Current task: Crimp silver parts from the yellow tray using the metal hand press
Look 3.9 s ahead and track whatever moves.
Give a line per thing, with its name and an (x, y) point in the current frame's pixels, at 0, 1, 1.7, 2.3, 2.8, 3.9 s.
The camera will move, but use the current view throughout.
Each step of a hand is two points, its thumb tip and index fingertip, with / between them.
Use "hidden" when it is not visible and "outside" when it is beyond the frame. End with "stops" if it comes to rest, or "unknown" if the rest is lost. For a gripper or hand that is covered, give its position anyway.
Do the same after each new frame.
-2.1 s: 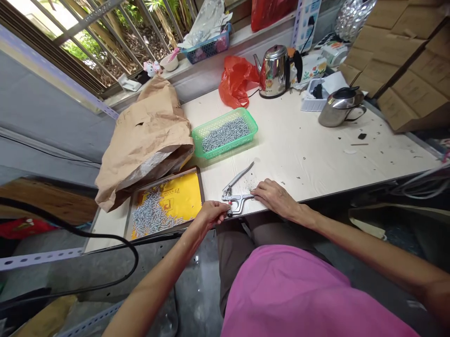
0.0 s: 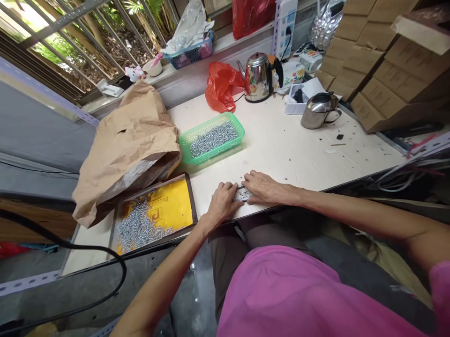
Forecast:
metal hand press pliers: (240, 195) (224, 200) (224, 207) (224, 207) (227, 201) (228, 201)
left hand: (242, 203)/(240, 188) (260, 212)/(256, 198) (162, 228)/(167, 222) (145, 209)/(148, 211) (222, 211)/(216, 218) (228, 214)/(220, 220)
right hand: (249, 201)/(247, 189) (238, 173)/(239, 173) (204, 190)/(203, 193) (228, 192)/(226, 189) (242, 201)/(244, 201) (245, 205)/(231, 179)

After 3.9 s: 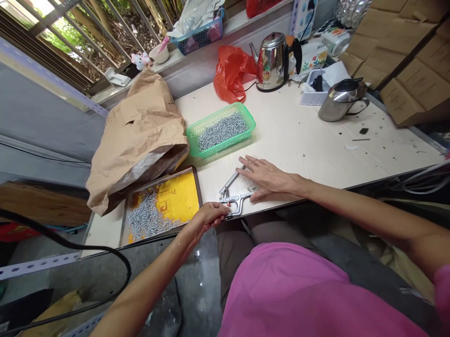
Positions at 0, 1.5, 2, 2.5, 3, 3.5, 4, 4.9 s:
metal hand press pliers: (235, 196) (248, 187) (234, 195) (234, 196) (233, 203) (233, 205) (233, 205) (236, 198)
small silver part: hidden hidden hidden hidden hidden hidden (170, 214) (228, 207)
left hand: (235, 210)/(227, 214) (253, 190)/(248, 189) (263, 203)/(261, 186) (276, 215)/(268, 198) (272, 220)/(267, 201) (168, 224)/(171, 225) (168, 217)/(172, 216) (228, 208)/(228, 213)
right hand: (253, 201)/(239, 174) (255, 186)/(257, 186) (254, 181)/(253, 176) (230, 205)/(231, 205) (200, 186)/(194, 187) (220, 159)/(216, 153) (230, 181)/(225, 178) (253, 203)/(247, 201)

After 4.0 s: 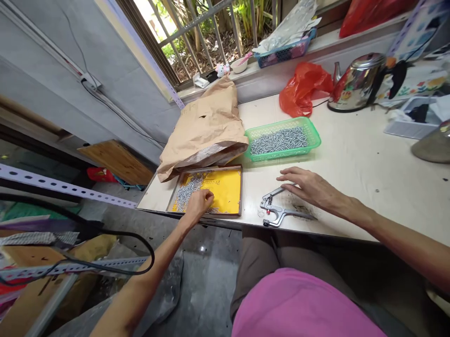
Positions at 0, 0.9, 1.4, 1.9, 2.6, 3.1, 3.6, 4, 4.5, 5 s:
metal hand press pliers: (278, 209) (281, 204) (278, 204) (277, 204) (289, 193) (287, 190) (284, 188) (271, 186) (274, 192) (277, 198)
small silver part: (212, 197) (269, 210) (268, 211) (268, 213) hidden hidden hidden hidden hidden hidden
left hand: (211, 198)/(213, 198) (269, 211)/(267, 215) (270, 213)/(266, 218) (269, 212)/(264, 219) (291, 197)/(292, 186) unknown
right hand: (284, 185)/(277, 182) (301, 216)/(293, 211) (296, 217)/(286, 182) (296, 210)/(288, 190) (296, 201)/(300, 189) unknown

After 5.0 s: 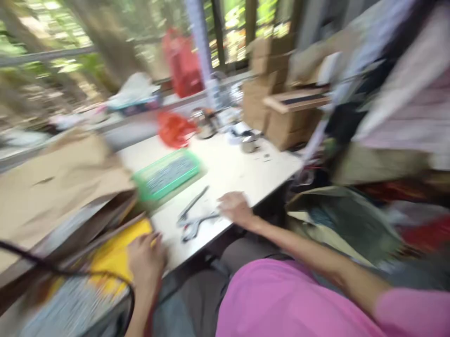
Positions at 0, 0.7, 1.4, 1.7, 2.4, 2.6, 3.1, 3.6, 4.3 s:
small silver part: hidden hidden hidden hidden hidden hidden (128, 258) (148, 249) (175, 237)
left hand: (154, 233)/(142, 262) (181, 241)/(177, 245) (149, 203)/(148, 201) (96, 268)/(102, 267) (99, 274)/(103, 274) (101, 271)/(108, 268) (130, 257)/(130, 260) unknown
right hand: (216, 211)/(217, 207) (219, 211)/(218, 212) (220, 215)/(219, 211) (221, 217)/(219, 212) (221, 216)/(220, 212) (221, 216)/(220, 212) (152, 239)/(151, 239) (121, 264)/(120, 267) (206, 223)/(207, 226)

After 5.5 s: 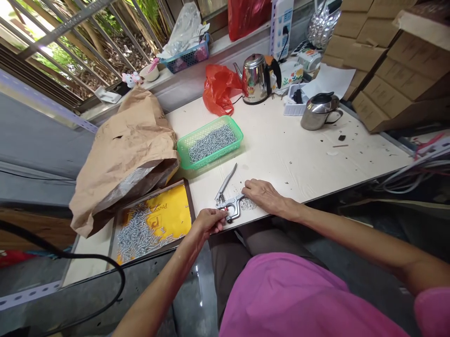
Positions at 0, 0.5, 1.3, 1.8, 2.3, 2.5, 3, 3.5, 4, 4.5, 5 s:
metal hand press pliers: (229, 199) (229, 199) (231, 201) (232, 201) (241, 192) (244, 191) (236, 191) (229, 201) (231, 206) (234, 205) (232, 201)
left hand: (232, 210)/(224, 220) (234, 213)/(227, 222) (238, 215)/(230, 224) (232, 214)/(229, 224) (246, 201)/(240, 181) (246, 198)/(242, 188) (245, 202)/(247, 191) (254, 211)/(260, 202) (252, 217)/(260, 207) (184, 212)/(191, 210) (184, 211)/(188, 212)
right hand: (248, 193)/(248, 196) (248, 194)/(247, 197) (249, 199)/(226, 179) (247, 201)/(242, 185) (254, 198)/(247, 182) (253, 195)/(251, 186) (250, 198)/(251, 187) (231, 192)/(232, 192) (209, 210)/(212, 213) (214, 150)/(206, 144) (246, 206)/(246, 206)

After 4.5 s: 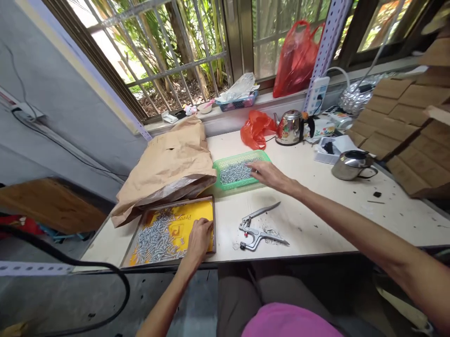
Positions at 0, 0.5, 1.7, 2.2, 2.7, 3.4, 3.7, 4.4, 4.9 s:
metal hand press pliers: (257, 230) (256, 226) (259, 222) (260, 222) (259, 223) (263, 222) (268, 218) (256, 218) (256, 225)
left hand: (209, 223)/(215, 225) (208, 222)/(210, 225) (259, 235)/(258, 238) (258, 236)/(259, 239) (259, 238)/(260, 240) (266, 232)/(261, 223) (274, 226)/(269, 211) (278, 232)/(279, 219) (297, 246)/(294, 231)
right hand: (252, 173)/(245, 167) (272, 234)/(272, 235) (279, 220)/(277, 223) (279, 219)/(277, 222) (281, 228)/(260, 199) (277, 223)/(273, 209) (278, 224)/(273, 211) (275, 210)/(270, 204) (270, 203)/(270, 203)

